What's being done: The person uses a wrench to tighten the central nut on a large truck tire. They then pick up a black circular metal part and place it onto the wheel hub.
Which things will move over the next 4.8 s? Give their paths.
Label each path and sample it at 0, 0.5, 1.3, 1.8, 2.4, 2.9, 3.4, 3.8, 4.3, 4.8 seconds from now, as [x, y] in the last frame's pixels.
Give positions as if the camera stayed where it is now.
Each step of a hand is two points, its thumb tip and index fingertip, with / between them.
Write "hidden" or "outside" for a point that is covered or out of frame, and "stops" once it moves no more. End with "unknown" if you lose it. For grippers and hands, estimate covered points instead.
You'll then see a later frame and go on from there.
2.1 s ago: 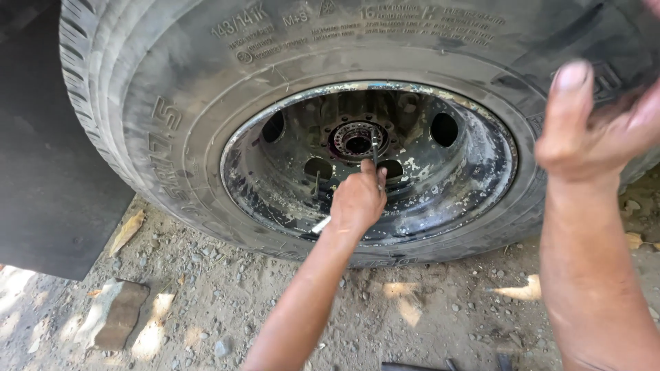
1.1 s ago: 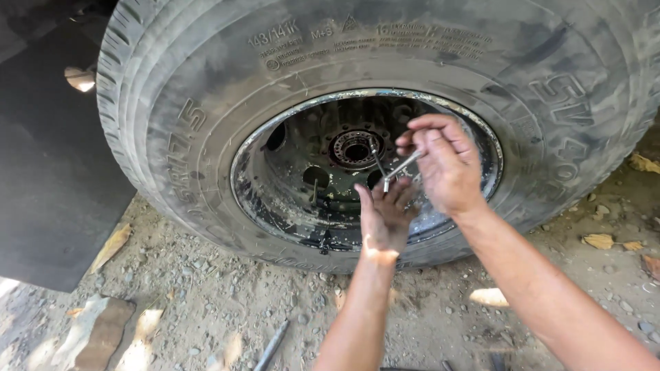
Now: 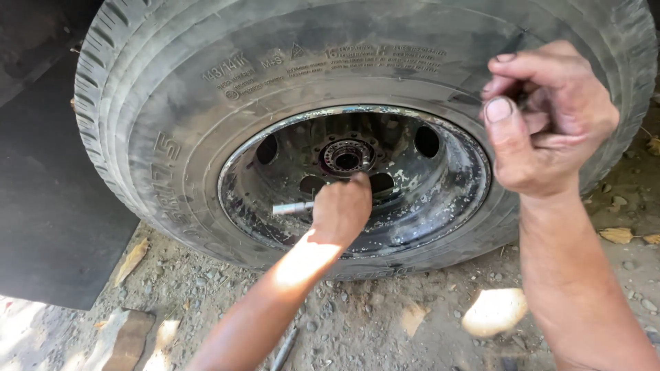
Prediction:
L-shaped metal socket wrench: [307, 207] [362, 190] [363, 181] [366, 182] [374, 190] [375, 188] [367, 180] [359, 185] [373, 195] [312, 206]
left hand: [358, 189]/[351, 181] [365, 183]/[376, 180] [371, 185]/[364, 184] [365, 185]/[377, 184] [361, 179]/[377, 170] [362, 175]/[378, 167] [371, 175]/[375, 170] [366, 191]/[363, 192] [361, 178]/[377, 173] [362, 186]/[349, 183]
right hand: [484, 102]/[491, 77] [422, 164]/[390, 156] [400, 175]/[386, 149] [399, 165]/[392, 145] [402, 177]/[391, 149] [398, 165]/[386, 139] [406, 166]/[391, 149] [399, 164]/[385, 159] [468, 100]/[479, 62] [453, 111]/[453, 82]

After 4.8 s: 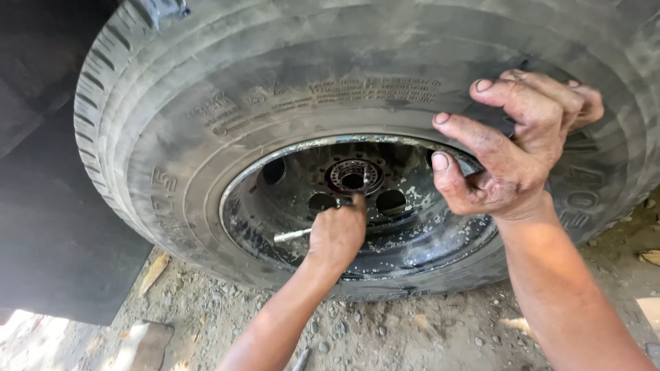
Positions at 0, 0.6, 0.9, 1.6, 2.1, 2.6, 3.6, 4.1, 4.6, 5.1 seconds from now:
L-shaped metal socket wrench: [309, 231] [370, 217] [376, 208] [365, 211] [368, 221] [313, 235] [356, 243] [341, 233] [343, 239] [366, 237]
left hand: [361, 210]/[349, 206] [362, 203]/[378, 200] [375, 203]/[377, 206] [361, 209]/[375, 206] [355, 204]/[370, 197] [357, 205]/[348, 198] [339, 217]/[354, 214] [358, 219]/[358, 216] [347, 227]/[357, 231] [352, 213]/[369, 211]
right hand: [433, 152]/[432, 119] [409, 149]/[395, 147] [406, 136]/[393, 137] [420, 149]/[410, 159] [408, 139]/[402, 142] [375, 137]/[384, 128] [404, 166]/[409, 135] [411, 168]/[420, 132] [411, 168]/[419, 135] [416, 168]/[423, 138]

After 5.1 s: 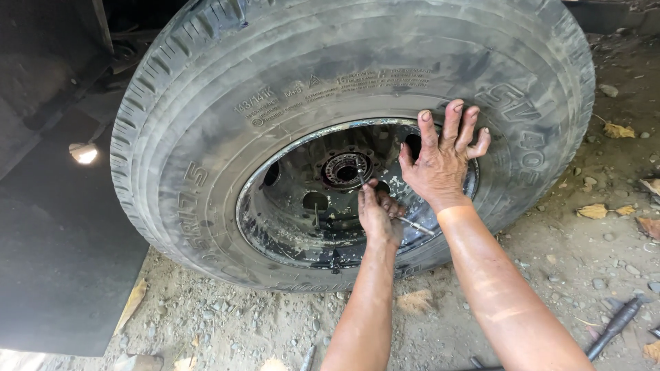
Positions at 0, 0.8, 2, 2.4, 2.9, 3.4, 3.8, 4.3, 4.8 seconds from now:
L-shaped metal socket wrench: [375, 203] [367, 202] [322, 208] [365, 198] [377, 204] [375, 205] [372, 199] [368, 205] [373, 209]
left hand: [362, 185]/[375, 182] [373, 202]/[367, 207] [362, 194]/[357, 192] [371, 191]/[373, 197] [363, 184]/[377, 181] [358, 187]/[373, 181] [378, 192]/[374, 196] [375, 200]/[371, 208] [361, 185]/[375, 185]

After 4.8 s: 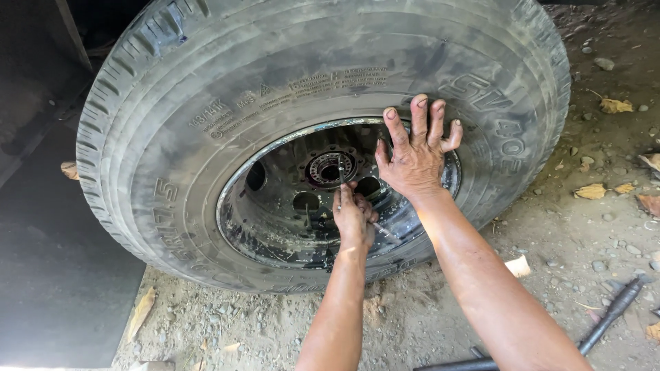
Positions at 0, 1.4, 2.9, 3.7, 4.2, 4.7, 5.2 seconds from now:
L-shaped metal socket wrench: [354, 208] [361, 204] [335, 236] [336, 227] [335, 228] [325, 220] [323, 227]
left hand: [340, 185]/[354, 183] [348, 180]/[360, 181] [316, 216]/[333, 213] [317, 213]/[331, 205] [324, 205]/[339, 207] [336, 216]/[327, 220] [318, 212]/[332, 214]

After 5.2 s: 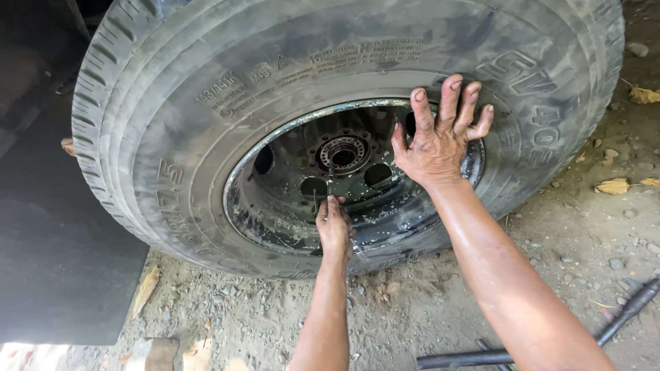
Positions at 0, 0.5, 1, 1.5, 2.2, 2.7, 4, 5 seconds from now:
L-shaped metal socket wrench: [333, 214] [349, 208] [336, 208] [333, 215] [343, 204] [327, 212] [340, 214] [325, 215]
left hand: [328, 198]/[343, 201] [328, 194]/[346, 187] [348, 207]/[337, 206] [329, 199]/[344, 201] [346, 196]/[345, 201] [328, 203]/[338, 209] [324, 200]/[337, 190] [339, 212]/[330, 205]

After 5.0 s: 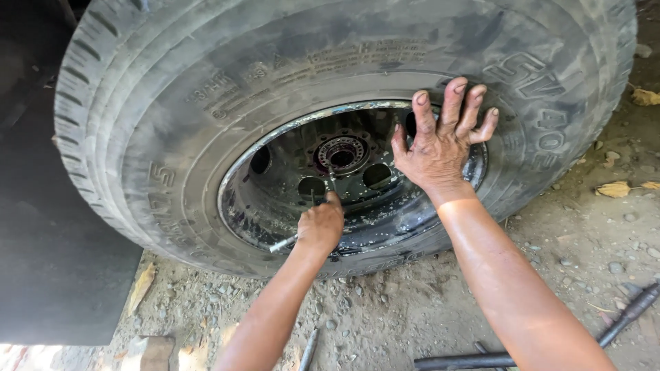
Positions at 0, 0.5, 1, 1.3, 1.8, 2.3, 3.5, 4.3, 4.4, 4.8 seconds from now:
L-shaped metal socket wrench: [325, 216] [328, 217] [343, 216] [343, 216] [329, 209] [328, 214] [336, 216] [332, 206] [327, 207] [337, 217]
left hand: [339, 213]/[330, 206] [327, 204]/[337, 205] [330, 199]/[342, 195] [328, 199]/[339, 193] [336, 205]/[330, 208] [323, 200]/[338, 200] [328, 197]/[345, 197] [337, 204]/[331, 209] [333, 206]/[332, 212] [329, 198]/[345, 200]

